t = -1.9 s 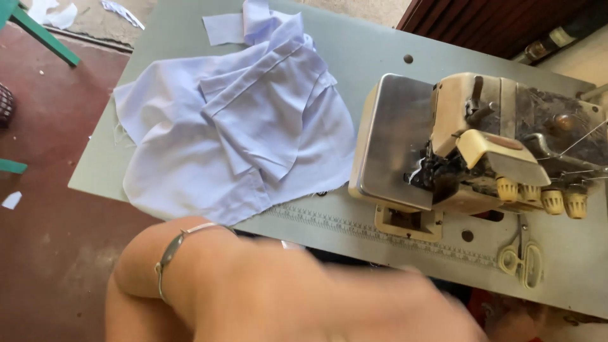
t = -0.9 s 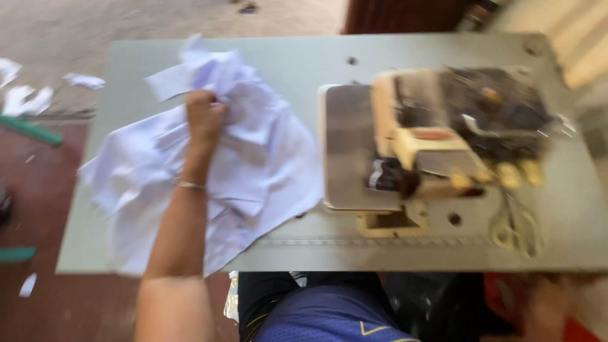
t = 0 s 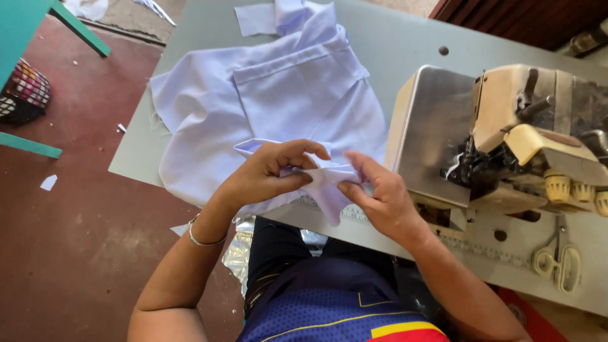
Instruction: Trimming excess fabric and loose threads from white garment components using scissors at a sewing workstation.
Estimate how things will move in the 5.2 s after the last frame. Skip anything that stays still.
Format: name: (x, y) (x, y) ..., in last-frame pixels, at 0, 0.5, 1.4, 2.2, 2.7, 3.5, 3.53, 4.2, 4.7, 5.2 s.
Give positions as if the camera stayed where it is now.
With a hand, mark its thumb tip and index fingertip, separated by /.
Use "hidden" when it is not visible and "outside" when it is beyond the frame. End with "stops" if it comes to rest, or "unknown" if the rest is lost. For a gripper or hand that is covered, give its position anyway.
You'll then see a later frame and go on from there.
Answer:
cream-handled scissors: (558, 255) (558, 255) (558, 255) (558, 255) (558, 255) (558, 255) (558, 255) (562, 253) (532, 323) (405, 270)
small white hemmed sleeve piece: (318, 181) (318, 209) (308, 187) (302, 184) (302, 185) (299, 186) (300, 187) (310, 181) (296, 183) (295, 195)
left hand: (310, 181)/(328, 159) (279, 193)/(281, 190) (342, 157)/(348, 150) (340, 182)/(345, 174) (333, 180)/(344, 172) (356, 174)/(348, 167) (357, 171)/(351, 165) (332, 86)/(341, 76) (360, 214)/(364, 174) (360, 233)/(368, 197)
right hand: (343, 186)/(348, 159) (363, 205)/(359, 206) (367, 205)/(365, 196) (368, 203)/(365, 197) (366, 203)/(364, 196) (475, 255)/(476, 238) (492, 259)/(496, 243) (550, 264)/(576, 255) outside/(534, 319) (417, 298)/(409, 274)

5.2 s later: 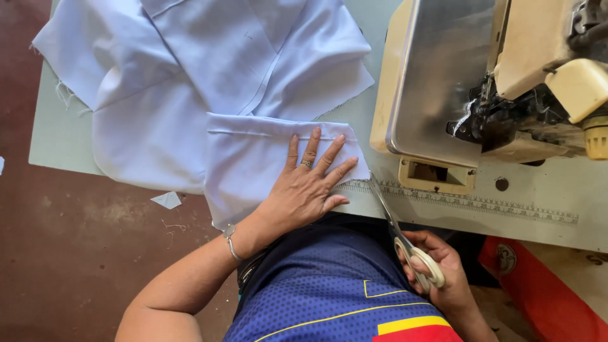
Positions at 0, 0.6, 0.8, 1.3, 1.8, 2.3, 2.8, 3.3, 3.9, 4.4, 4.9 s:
cream-handled scissors: (399, 233) (394, 227) (396, 230) (396, 226) (396, 227) (392, 225) (396, 227) (390, 221) (388, 221) (387, 216) (380, 205)
left hand: (349, 201)/(356, 159) (348, 205)/(356, 162) (348, 203)/(357, 160) (348, 212)/(356, 169) (349, 211)/(360, 175) stops
right hand: (413, 262)/(403, 235) (393, 255)/(395, 226) (395, 259)/(398, 230) (398, 259)/(399, 228) (396, 259)/(398, 229) (395, 257)/(397, 228) (396, 261)/(401, 231) (388, 251)/(394, 222) (388, 253)/(394, 223) (389, 251)/(395, 220) (379, 238)/(387, 210)

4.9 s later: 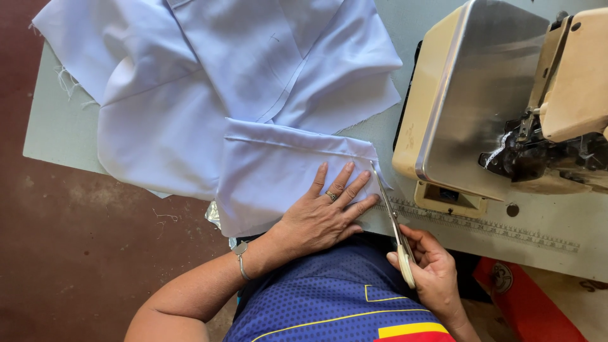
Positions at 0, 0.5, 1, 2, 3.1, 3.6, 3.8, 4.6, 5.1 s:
cream-handled scissors: (396, 226) (394, 227) (392, 218) (394, 212) (397, 227) (400, 231) (399, 230) (398, 227) (398, 223)
small white hemmed sleeve piece: (287, 174) (286, 175) (286, 174) (286, 174) (306, 190) stops
left hand: (363, 231)/(376, 197) (363, 231)/(377, 197) (362, 231)/(375, 197) (361, 230)/(374, 198) (362, 183)/(367, 172) (363, 174)/(372, 168) stops
right hand: (390, 257)/(398, 228) (388, 259)/(397, 230) (386, 250)/(394, 220) (388, 245)/(396, 213) (392, 265)/(405, 227) (393, 270)/(409, 234) (393, 268)/(408, 232) (392, 265)/(408, 229) (391, 262)/(407, 227)

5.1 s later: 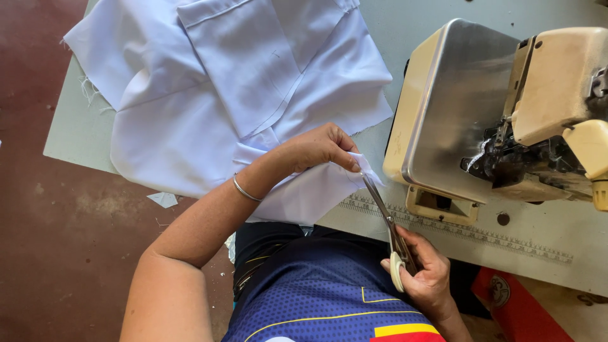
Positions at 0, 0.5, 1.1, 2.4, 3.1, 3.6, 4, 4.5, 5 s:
cream-handled scissors: (390, 225) (385, 214) (388, 218) (388, 232) (409, 244) (402, 249) (396, 240) stops
small white hemmed sleeve piece: (301, 187) (301, 188) (306, 189) (308, 203) (310, 195) (314, 197) (313, 201) stops
left hand: (357, 171)/(364, 168) (358, 174)/(362, 172) (361, 170)/(360, 170) (372, 197)/(356, 200) (356, 190)/(365, 186) (363, 192)/(379, 160) (363, 194)/(378, 167) (368, 193)/(371, 171) (363, 183)/(355, 187)
right hand: (384, 263)/(400, 229) (377, 251)/(392, 215) (381, 254)/(394, 220) (372, 263)/(387, 222) (397, 285)/(397, 241) (389, 284)/(395, 242) (383, 275)/(394, 233) (383, 277)/(384, 239) (385, 274)/(381, 239)

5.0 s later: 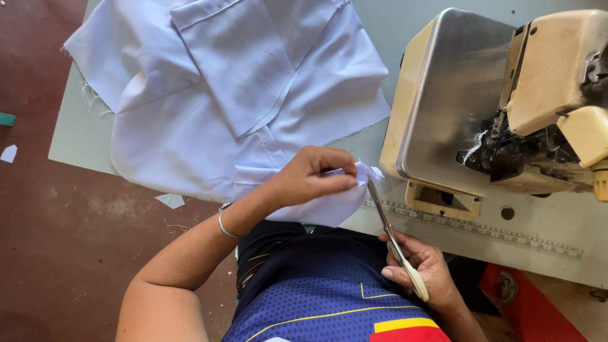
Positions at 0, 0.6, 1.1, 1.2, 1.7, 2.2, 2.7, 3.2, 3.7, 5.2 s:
cream-handled scissors: (393, 239) (394, 238) (393, 234) (393, 234) (393, 238) (393, 235) (393, 238) (394, 238) (395, 239) (394, 220)
small white hemmed sleeve piece: (306, 202) (302, 199) (293, 193) (293, 192) (301, 193) (309, 203) (316, 205) (315, 209) (313, 214) (267, 130)
left hand: (356, 182)/(349, 186) (354, 189)/(367, 160) (357, 192)/(366, 158) (360, 196)/(368, 158) (355, 195)/(371, 157) (363, 189)/(354, 193) (369, 200)/(351, 202) (365, 203)/(352, 203) (364, 206)/(348, 207) (303, 46)/(267, 49)
right hand: (384, 273)/(380, 237) (382, 271)/(383, 234) (381, 267)/(393, 226) (380, 267)/(392, 226) (388, 269)/(388, 235) (385, 265)/(392, 230) (388, 267)/(395, 231) (380, 270)/(392, 233) (389, 267)/(396, 233) (383, 254)/(392, 218)

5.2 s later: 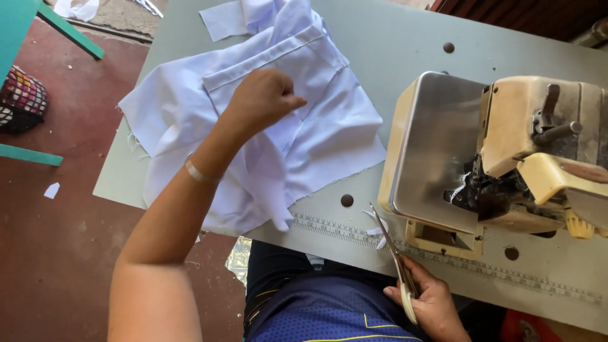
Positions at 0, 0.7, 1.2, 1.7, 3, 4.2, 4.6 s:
cream-handled scissors: (396, 256) (395, 259) (410, 304) (420, 294) (405, 292) stops
small white hemmed sleeve piece: (280, 71) (303, 59) (348, 266) (312, 226) (296, 217) stops
left hand: (304, 103)/(274, 107) (298, 39)/(291, 34) (388, 243)/(343, 229) (339, 181)/(346, 184) (345, 252)/(362, 232) (342, 251)/(366, 234) (339, 252)/(365, 235)
right hand: (386, 292)/(395, 255) (384, 294)/(396, 256) (400, 326)/(398, 282) (417, 336)/(421, 290) (405, 327)/(403, 289) (411, 333)/(409, 294) (407, 328)/(409, 289)

